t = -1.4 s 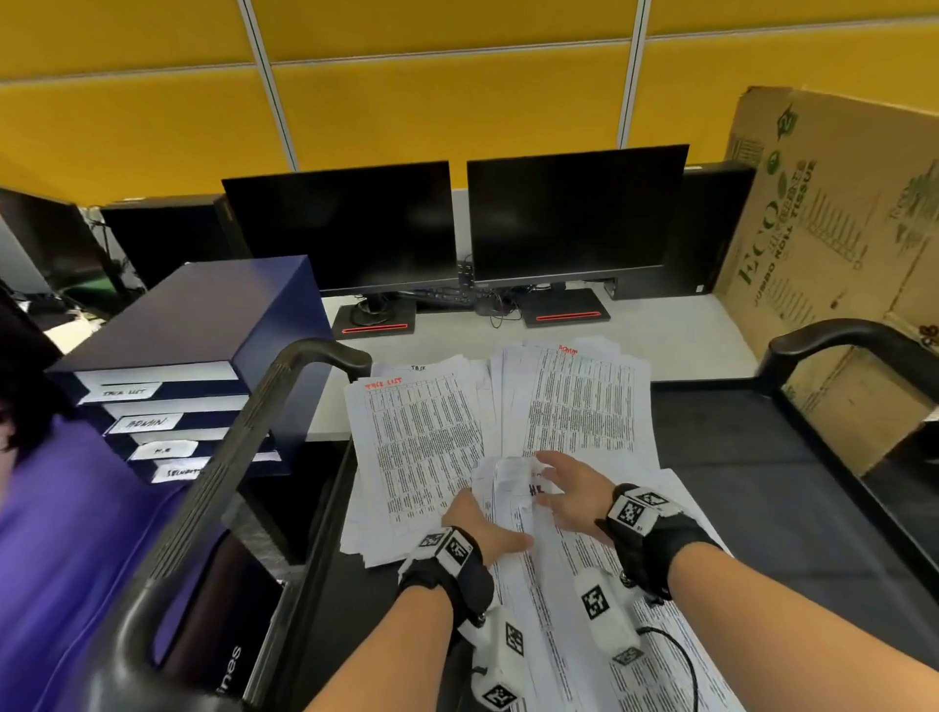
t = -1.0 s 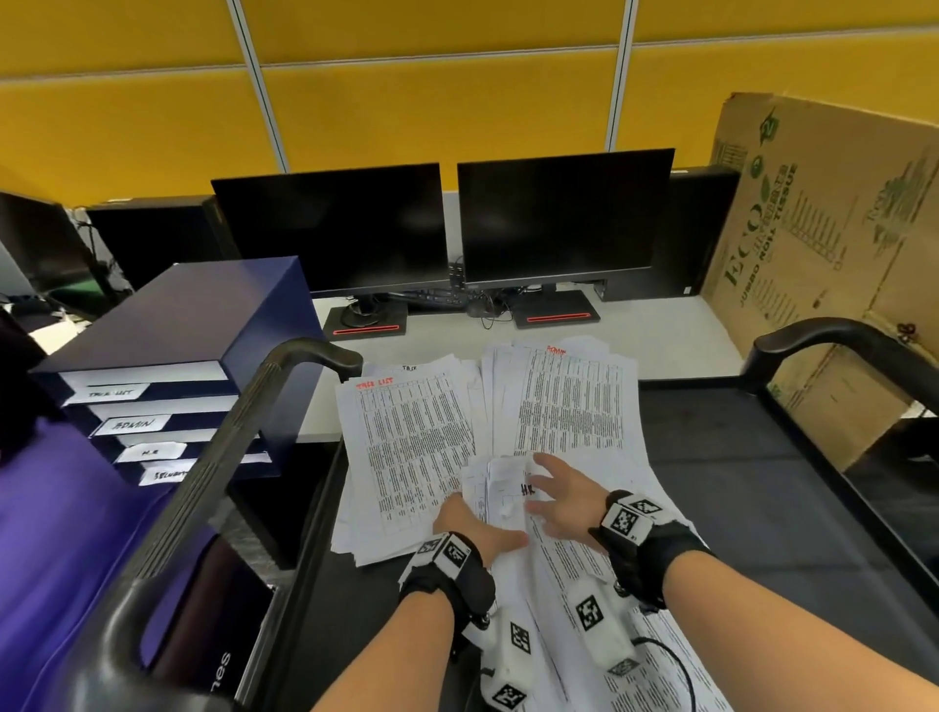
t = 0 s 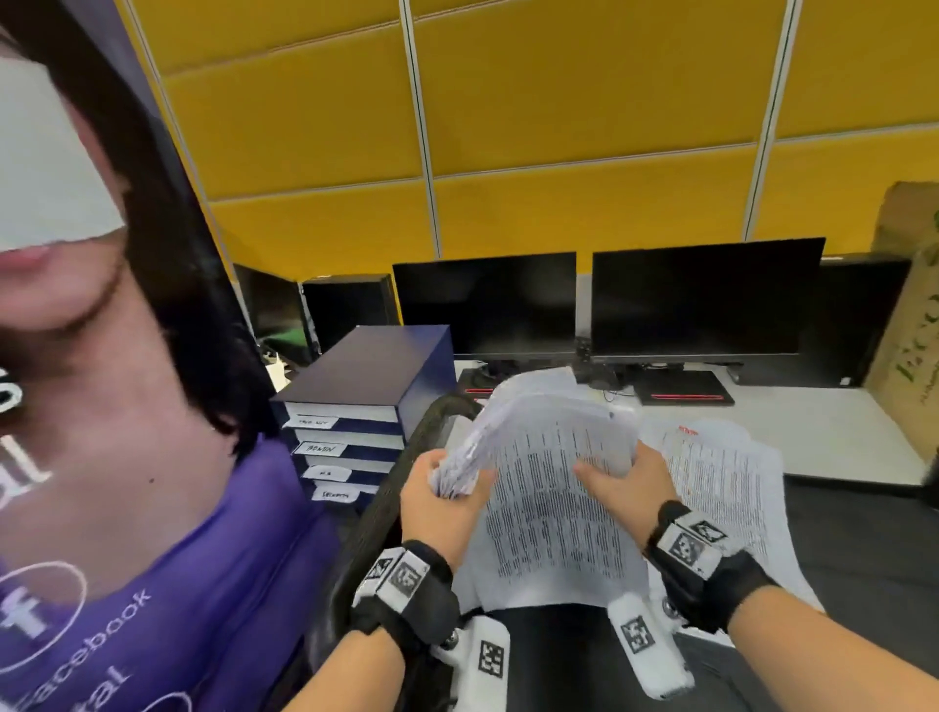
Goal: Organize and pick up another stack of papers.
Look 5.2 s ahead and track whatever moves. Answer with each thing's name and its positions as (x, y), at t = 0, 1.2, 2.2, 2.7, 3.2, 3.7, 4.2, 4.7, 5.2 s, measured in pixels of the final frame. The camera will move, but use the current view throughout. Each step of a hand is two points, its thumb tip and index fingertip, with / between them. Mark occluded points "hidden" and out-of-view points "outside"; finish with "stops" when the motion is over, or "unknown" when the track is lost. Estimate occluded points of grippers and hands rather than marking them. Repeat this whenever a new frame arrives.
stack of printed papers marked H.R.: (546, 496) (537, 533) (547, 537) (546, 533) (548, 533) (545, 531) (570, 531) (621, 512) (631, 518)
left hand: (491, 467)/(464, 458) (477, 466)/(446, 440) (453, 463)/(448, 459) (424, 464)/(420, 470) (430, 482)/(442, 485) (387, 454)/(382, 464) (357, 449)/(364, 447) (325, 390)/(343, 406) (344, 373)/(354, 369)
right hand: (574, 460)/(583, 441) (582, 467)/(590, 441) (591, 469)/(598, 442) (589, 471)/(590, 445) (598, 464)/(601, 443) (597, 463)/(601, 438) (631, 452)/(640, 429) (676, 439)/(683, 408) (686, 449)/(684, 423)

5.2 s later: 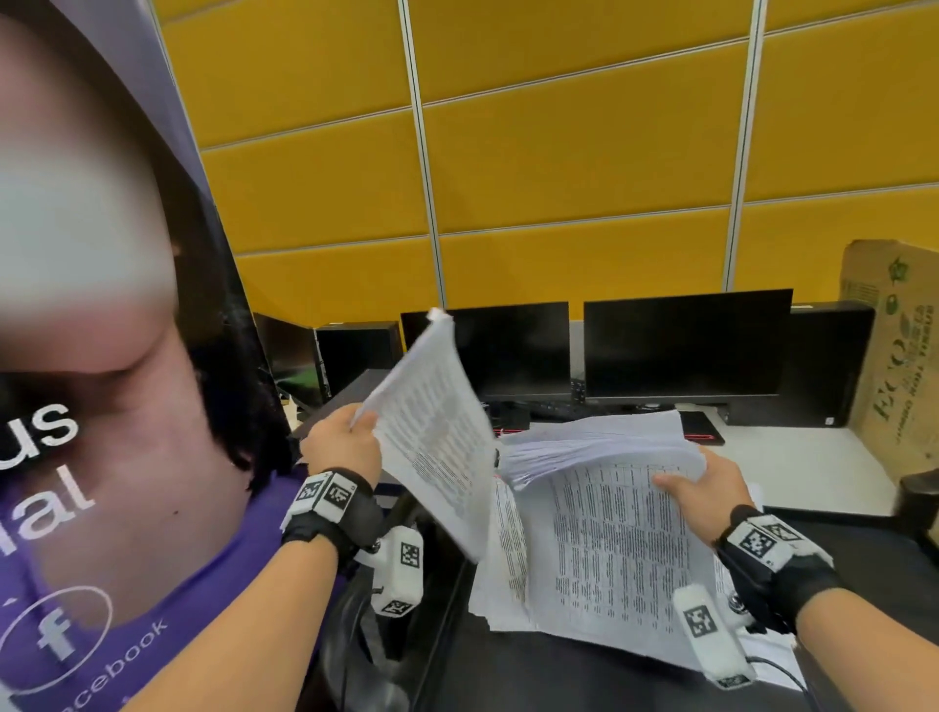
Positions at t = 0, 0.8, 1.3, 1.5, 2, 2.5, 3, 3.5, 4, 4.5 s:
stack of printed papers marked H.R.: (609, 536) (572, 538) (547, 530) (536, 542) (511, 540) (522, 526) (528, 527) (532, 534) (536, 538) (541, 539)
left hand: (364, 409)/(371, 406) (505, 519)/(501, 465) (478, 490)/(465, 471) (479, 489)/(454, 472) (441, 472)/(428, 452) (461, 484)/(438, 474) (455, 479)/(443, 468) (458, 480)/(444, 476) (459, 476)/(453, 472) (461, 471)/(455, 469)
right hand: (657, 476)/(656, 453) (628, 480)/(632, 465) (594, 491)/(611, 444) (578, 504)/(578, 465) (554, 488)/(549, 444) (564, 484)/(554, 445) (571, 485)/(564, 448) (568, 492)/(567, 454) (569, 479)/(572, 430) (573, 485)/(571, 454)

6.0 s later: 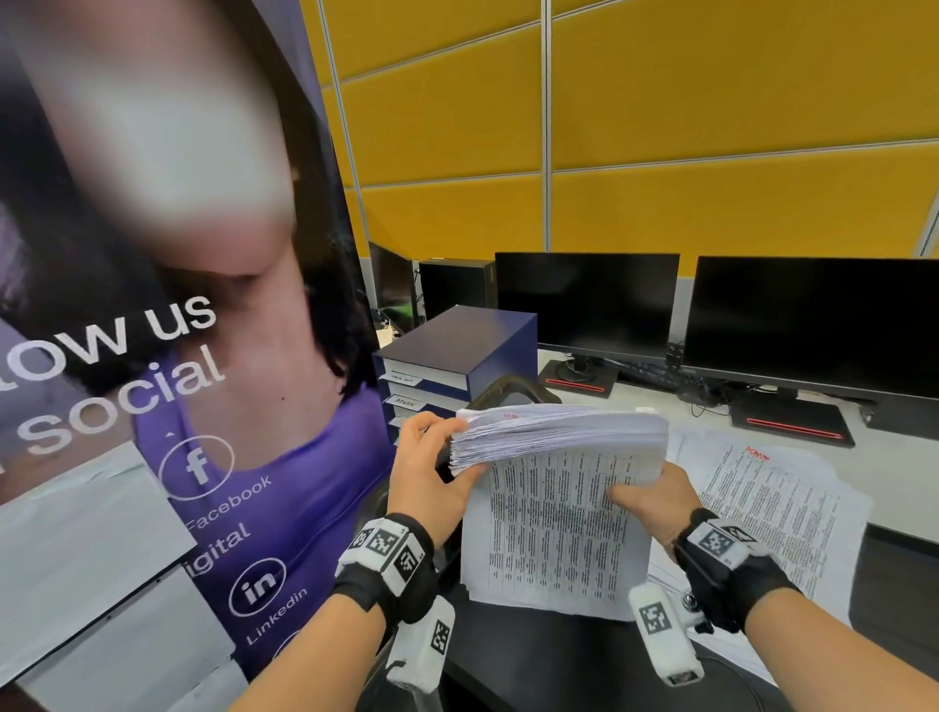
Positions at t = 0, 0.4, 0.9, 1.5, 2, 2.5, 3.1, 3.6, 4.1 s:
stack of printed papers marked H.R.: (558, 511) (558, 507) (560, 507) (563, 511) (564, 511) (557, 472) (565, 503) stops
left hand: (485, 464)/(473, 424) (479, 462)/(479, 423) (482, 461)/(495, 446) (477, 421)/(486, 419) (452, 485)/(444, 437) (497, 412)/(485, 398) (509, 466)/(494, 457) (491, 467)/(491, 458) (486, 506)/(484, 501)
right hand: (609, 496)/(611, 489) (613, 493)/(615, 487) (612, 493)/(613, 483) (614, 498)/(613, 490) (616, 494)/(615, 477) (609, 459)/(612, 428) (617, 496)/(629, 458) (624, 504)/(624, 459) (629, 522)/(626, 481)

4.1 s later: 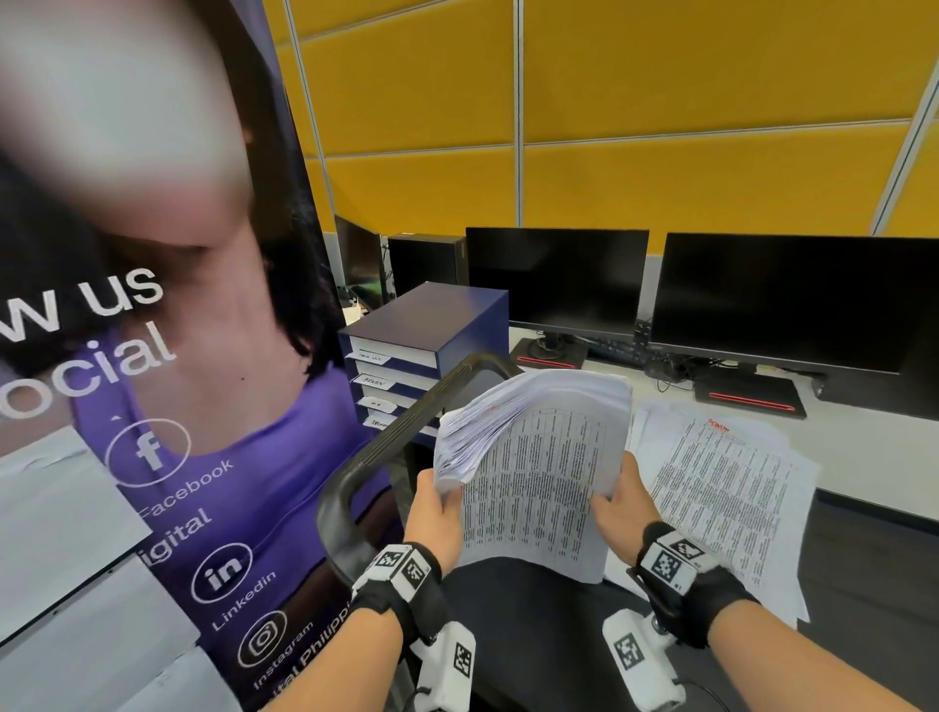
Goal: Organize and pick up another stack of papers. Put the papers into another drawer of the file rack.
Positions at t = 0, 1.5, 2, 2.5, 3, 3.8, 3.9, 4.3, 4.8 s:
stack of printed papers marked H.R.: (531, 473) (514, 476) (518, 474) (516, 483) (520, 484) (483, 413) (466, 391) (315, 350) (266, 389)
left hand: (454, 483)/(452, 478) (438, 520)/(424, 485) (453, 525)/(433, 502) (465, 441)/(453, 413) (461, 450)/(444, 422) (402, 375)/(397, 357) (383, 351)/(377, 334) (242, 302)/(232, 291) (221, 331)/(219, 338)
right hand: (596, 494)/(594, 454) (584, 499)/(580, 463) (584, 503)/(586, 470) (576, 456)/(586, 419) (580, 470)/(581, 430) (540, 380)/(540, 346) (522, 360)/(523, 324) (367, 303)/(342, 280) (322, 345)/(316, 354)

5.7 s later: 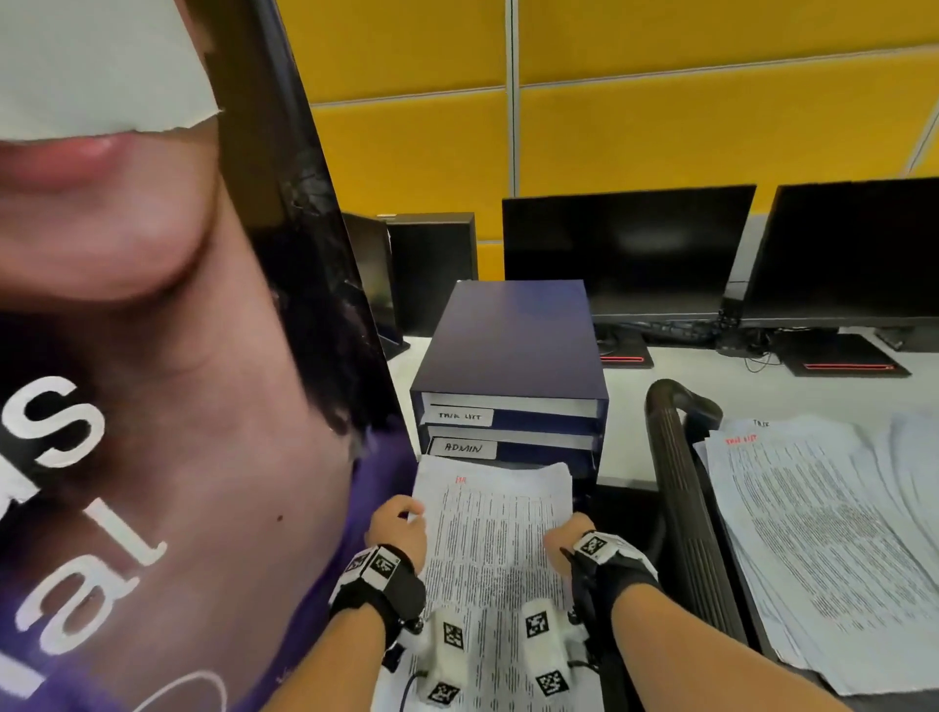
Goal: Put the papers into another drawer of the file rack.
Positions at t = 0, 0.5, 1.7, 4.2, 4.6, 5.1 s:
stack of printed papers marked H.R.: (493, 580) (505, 559) (495, 535) (512, 472) stops
left hand: (417, 525)/(425, 518) (442, 509)/(453, 488) (423, 521)/(433, 531) (449, 490)/(447, 465) (436, 500)/(447, 469) (450, 506)/(458, 469)
right hand: (547, 541)/(556, 533) (558, 532)/(568, 527) (559, 508)/(573, 512) (542, 483)/(553, 483) (556, 507)/(566, 480) (549, 511)/(567, 475)

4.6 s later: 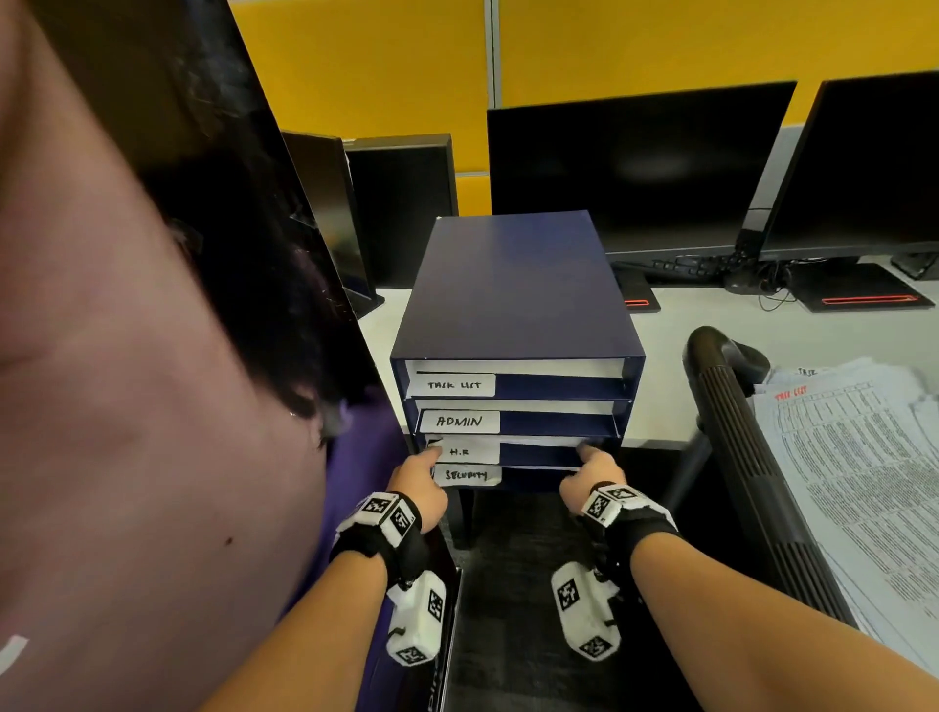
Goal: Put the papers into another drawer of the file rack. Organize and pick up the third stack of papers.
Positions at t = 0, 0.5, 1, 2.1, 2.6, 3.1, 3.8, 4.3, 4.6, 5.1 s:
stack of printed papers marked Task List: (863, 496) (863, 496) (863, 496) (863, 496) (865, 513) (875, 508) (884, 506) (871, 505) (887, 507) (856, 504)
left hand: (432, 485)/(441, 445) (447, 489)/(453, 443) (437, 481)/(444, 449) (896, 488)/(854, 475) (829, 478)/(791, 464) (826, 434)/(763, 414) (856, 466)/(790, 425) (846, 464)/(769, 419) (848, 460)/(782, 405) (833, 444)/(730, 400)
right hand: (574, 483)/(581, 449) (566, 488)/(582, 444) (564, 487)/(561, 470) outside outside outside outside stops

